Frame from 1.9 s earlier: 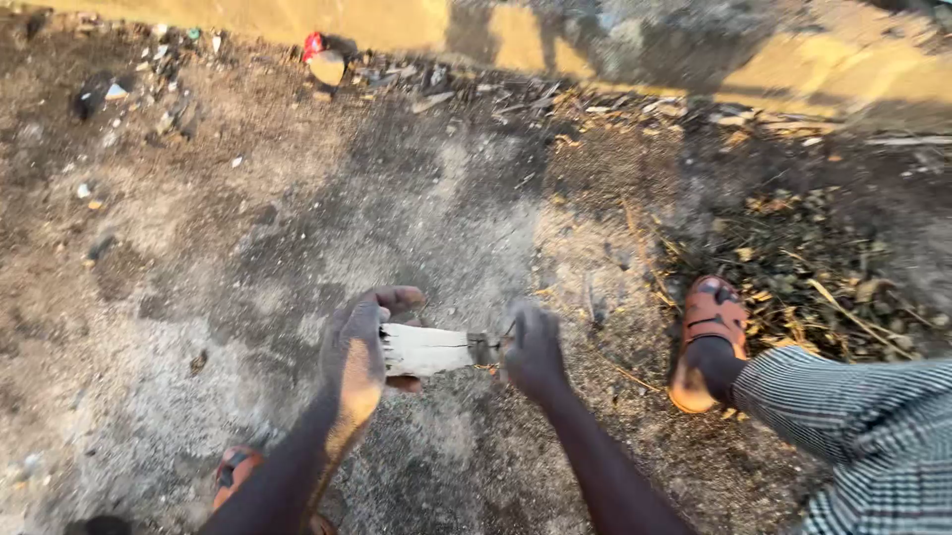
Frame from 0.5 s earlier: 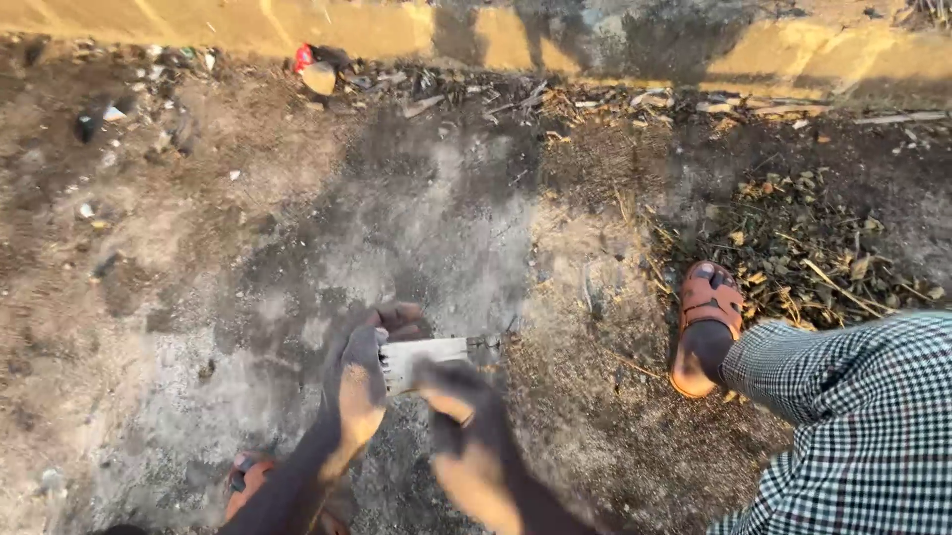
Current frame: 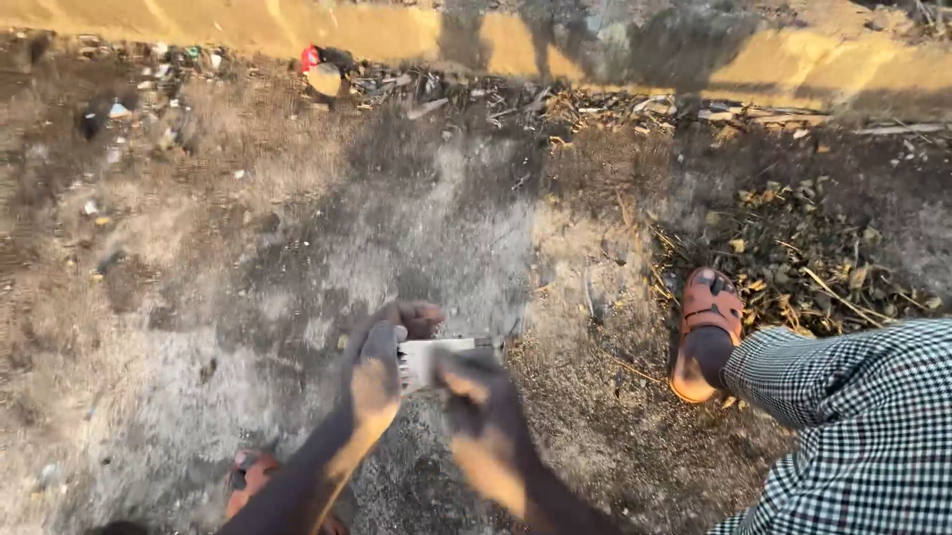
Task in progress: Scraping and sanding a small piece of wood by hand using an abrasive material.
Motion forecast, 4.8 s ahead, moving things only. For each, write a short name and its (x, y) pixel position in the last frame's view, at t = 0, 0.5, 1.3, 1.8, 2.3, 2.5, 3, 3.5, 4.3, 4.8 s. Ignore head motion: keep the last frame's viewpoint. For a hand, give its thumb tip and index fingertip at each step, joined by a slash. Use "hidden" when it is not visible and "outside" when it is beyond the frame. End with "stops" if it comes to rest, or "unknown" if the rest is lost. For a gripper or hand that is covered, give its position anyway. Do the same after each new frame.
pale splintered piece of wood: (439, 358) (448, 339) (439, 365) (452, 347) (436, 361) (440, 350) (443, 357) (437, 349) (438, 367) (436, 370)
right hand: (454, 388)/(434, 359) (443, 398)/(415, 354) (459, 391)/(446, 357) (443, 396)/(415, 359) (449, 388)/(434, 361) (440, 400)/(411, 360) (454, 389)/(430, 355) (441, 404)/(420, 368) (462, 387)/(453, 370) (456, 394)/(440, 366)

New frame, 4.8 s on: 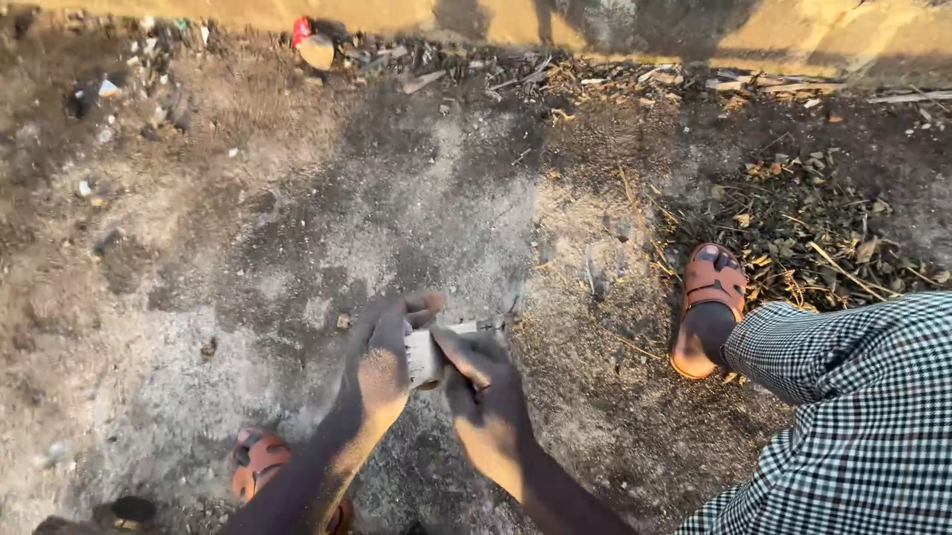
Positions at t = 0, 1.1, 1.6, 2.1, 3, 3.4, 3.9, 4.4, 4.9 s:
pale splintered piece of wood: (434, 349) (434, 346) (438, 347) (428, 351) (438, 339) (432, 347) (437, 324) (424, 341) (427, 333)
left hand: (399, 309)/(431, 306) (386, 310)/(418, 286) (392, 307)/(421, 294) (390, 322)/(425, 296) (390, 321)/(420, 292) (387, 315)/(422, 292) (382, 301)/(420, 282) (366, 296)/(406, 295) (367, 306)/(408, 290)
right hand: (454, 373)/(439, 346) (467, 373)/(445, 346) (455, 384)/(432, 352) (454, 380)/(434, 349) (436, 402)/(408, 363) (456, 357)/(447, 338) (429, 373)/(399, 336) (459, 376)/(441, 349) (439, 402)/(407, 362)

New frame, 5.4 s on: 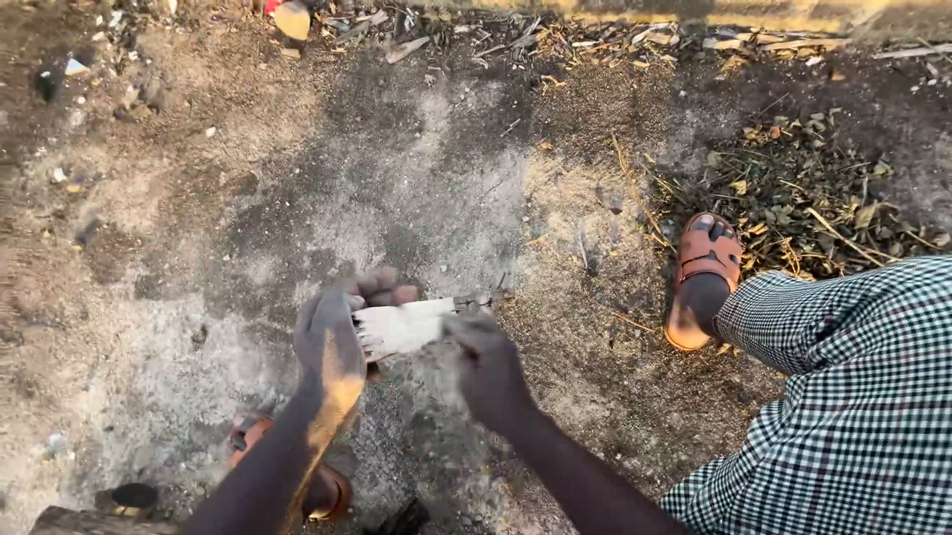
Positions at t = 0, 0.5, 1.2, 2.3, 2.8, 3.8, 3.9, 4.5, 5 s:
pale splintered piece of wood: (406, 325) (405, 313) (402, 315) (399, 310) (409, 306) (406, 308) (402, 314) (408, 319) (424, 322)
small dark strip of sandpaper: hidden hidden hidden hidden hidden hidden hidden (431, 339) (448, 323)
left hand: (346, 282)/(386, 277) (340, 281)/(368, 270) (329, 285)/(375, 269) (324, 282)/(364, 264) (339, 279)/(379, 258) (330, 281)/(374, 270) (327, 282)/(372, 271) (343, 288)/(380, 276) (365, 281)/(408, 275)
right hand: (448, 353)/(424, 325) (442, 364)/(425, 333) (446, 360)/(430, 328) (468, 352)/(450, 318) (487, 347)/(472, 315) (456, 359)/(434, 332) (451, 355)/(432, 324) (477, 396)/(422, 332) (468, 340)/(449, 329)

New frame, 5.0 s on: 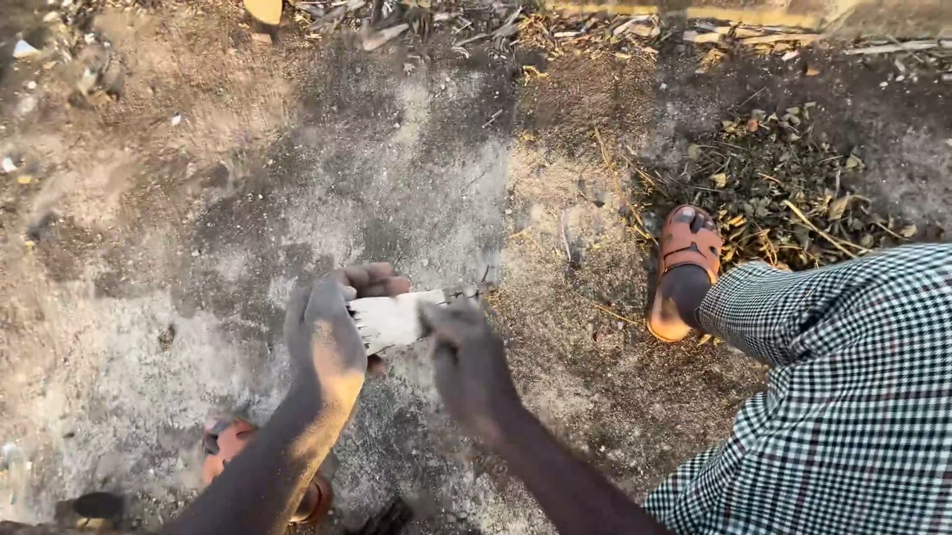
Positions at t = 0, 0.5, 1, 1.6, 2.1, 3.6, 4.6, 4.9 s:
left hand: (336, 276)/(382, 269) (343, 287)/(391, 285) (347, 280)/(391, 271) (347, 284)/(385, 264) (355, 289)/(392, 268) (348, 271)/(363, 233) (325, 271)/(382, 273) (328, 271)/(387, 272)
right hand: (446, 335)/(427, 324) (437, 341)/(427, 356) (432, 367)/(399, 330) (413, 363)/(387, 331) (425, 338)/(422, 322) (442, 331)/(429, 306) (419, 339)/(414, 349) (398, 346)/(378, 320)

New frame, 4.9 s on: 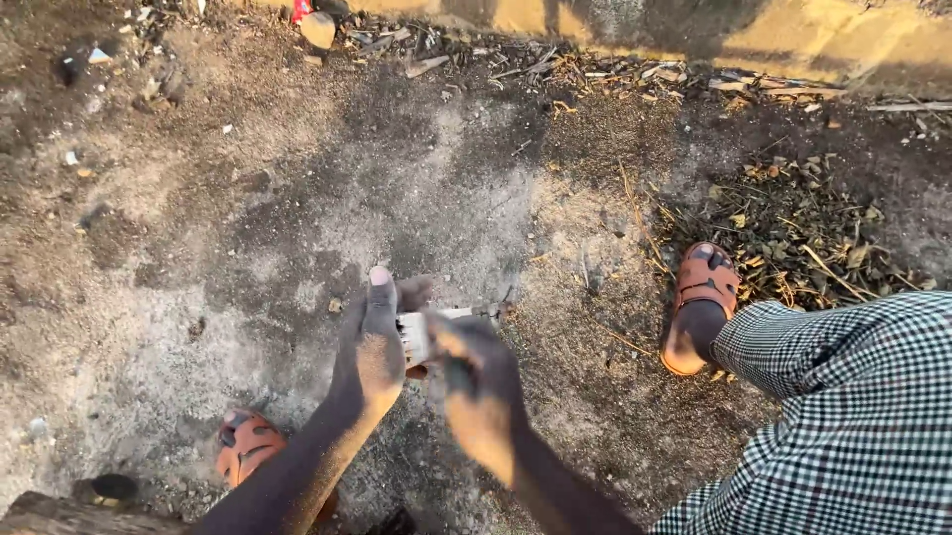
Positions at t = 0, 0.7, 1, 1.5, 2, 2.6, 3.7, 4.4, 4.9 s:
left hand: (375, 279)/(426, 285) (364, 271)/(416, 275) (368, 276)/(409, 268) (375, 283)/(405, 290) (337, 271)/(414, 296) (350, 284)/(387, 284) (358, 298)/(384, 284) (377, 297)/(402, 273) (384, 278)/(402, 259)
right hand: (435, 353)/(418, 328) (463, 345)/(445, 315) (450, 333)/(437, 328) (440, 336)/(419, 307) (440, 348)/(442, 349) (459, 377)/(433, 342) (435, 381)/(407, 353) (456, 350)/(441, 357) (453, 363)/(426, 348)

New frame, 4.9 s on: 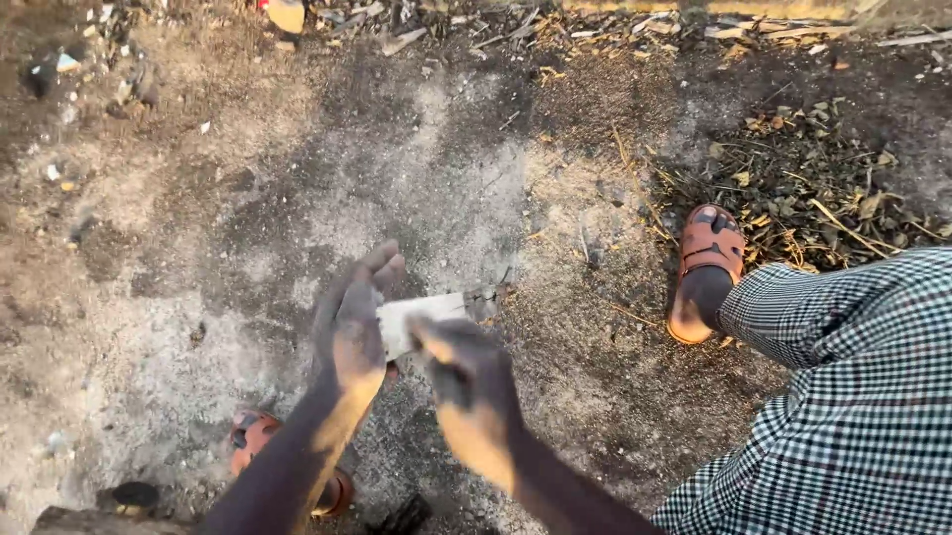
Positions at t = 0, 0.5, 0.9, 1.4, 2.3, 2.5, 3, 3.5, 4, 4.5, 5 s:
pale splintered piece of wood: (416, 318) (419, 333) (407, 334) (397, 310) (382, 303) (392, 292) (389, 310) (386, 309) (385, 303) (402, 312) (416, 305)
small dark strip of sandpaper: hidden (452, 322) (450, 325) (545, 285) (552, 294) stops
left hand: (364, 267)/(383, 245) (365, 285)/(395, 265) (349, 288)/(371, 263) (330, 289)/(352, 255) (321, 277)/(356, 261) (317, 262)/(352, 252) (318, 276)/(358, 271) (311, 280)/(354, 274) (317, 273)/(356, 262) (343, 285)/(384, 288) (369, 289)/(407, 288)
right hand: (444, 348)/(416, 335) (448, 338)/(429, 318) (460, 324)/(446, 306) (547, 283)/(542, 290) (390, 313)/(422, 227) (484, 272)/(532, 190) (403, 332)/(430, 284) (427, 300)/(425, 285) (391, 351)/(384, 287) (531, 268)/(536, 265) (546, 312)/(576, 299)

